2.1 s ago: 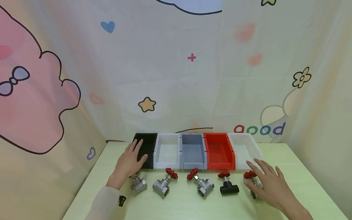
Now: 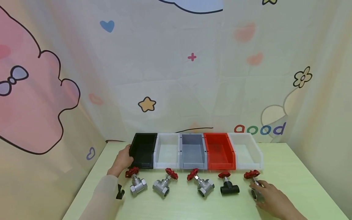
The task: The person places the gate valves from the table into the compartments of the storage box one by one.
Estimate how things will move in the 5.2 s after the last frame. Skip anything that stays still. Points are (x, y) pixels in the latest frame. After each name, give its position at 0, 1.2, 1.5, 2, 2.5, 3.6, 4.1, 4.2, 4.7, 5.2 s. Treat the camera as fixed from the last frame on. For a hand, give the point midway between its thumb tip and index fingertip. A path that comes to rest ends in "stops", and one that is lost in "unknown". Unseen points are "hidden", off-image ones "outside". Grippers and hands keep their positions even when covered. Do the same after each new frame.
silver gate valve with red handwheel: (257, 186) (256, 185) (256, 186) (257, 184) (258, 180) (258, 165) (255, 155) (255, 153) (252, 149) (250, 147)
right hand: (248, 189) (251, 189) (251, 189) (252, 188) (252, 185) (251, 170) (248, 161) (248, 160) (245, 155) (243, 153)

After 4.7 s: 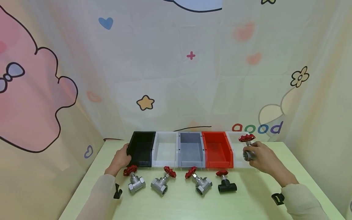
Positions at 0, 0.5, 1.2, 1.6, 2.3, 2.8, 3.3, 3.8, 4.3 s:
silver gate valve with red handwheel: (249, 148) (247, 145) (244, 147) (242, 146) (241, 148) (241, 149) stops
right hand: (243, 154) (241, 152) (239, 150) (238, 150) stops

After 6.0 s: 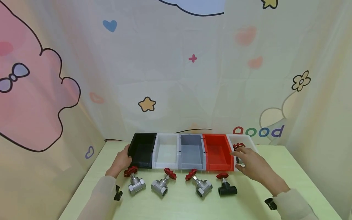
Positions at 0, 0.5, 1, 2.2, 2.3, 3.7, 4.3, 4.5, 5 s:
right hand: (231, 158) (228, 164) (225, 169) (222, 184) (222, 185) (220, 187) (220, 187) (220, 187) (221, 182)

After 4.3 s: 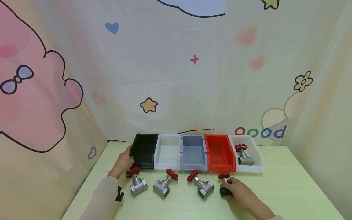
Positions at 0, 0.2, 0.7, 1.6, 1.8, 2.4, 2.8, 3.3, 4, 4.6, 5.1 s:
black gate valve with red handwheel: (227, 186) (227, 185) (227, 181) (231, 161) (232, 156) (228, 146) (226, 145) (224, 145) (220, 148) (218, 151) (216, 153)
right hand: (222, 188) (222, 188) (223, 183) (225, 164) (226, 159) (223, 151) (221, 149) (219, 149) (216, 151) (215, 153) (213, 154)

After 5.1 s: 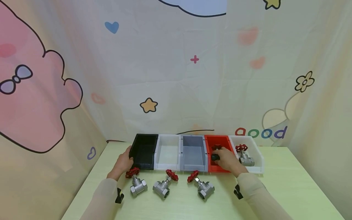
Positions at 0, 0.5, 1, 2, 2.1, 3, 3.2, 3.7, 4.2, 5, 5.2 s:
right hand: (213, 155) (213, 156) (213, 156) (214, 155) (214, 155) (214, 151) (214, 151) (214, 152) (210, 160) (205, 173) (204, 176)

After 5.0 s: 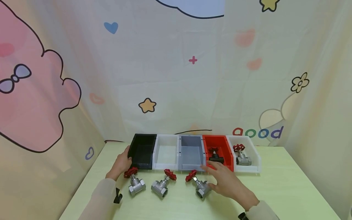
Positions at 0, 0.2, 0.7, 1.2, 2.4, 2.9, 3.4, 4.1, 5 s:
silver gate valve with red handwheel: (200, 185) (200, 185) (200, 185) (200, 185) (199, 185) (199, 186) (200, 185) (200, 175) (198, 161)
right hand: (203, 172) (202, 175) (200, 182) (199, 187) (199, 190) (199, 192) (200, 191) (201, 182) (198, 168)

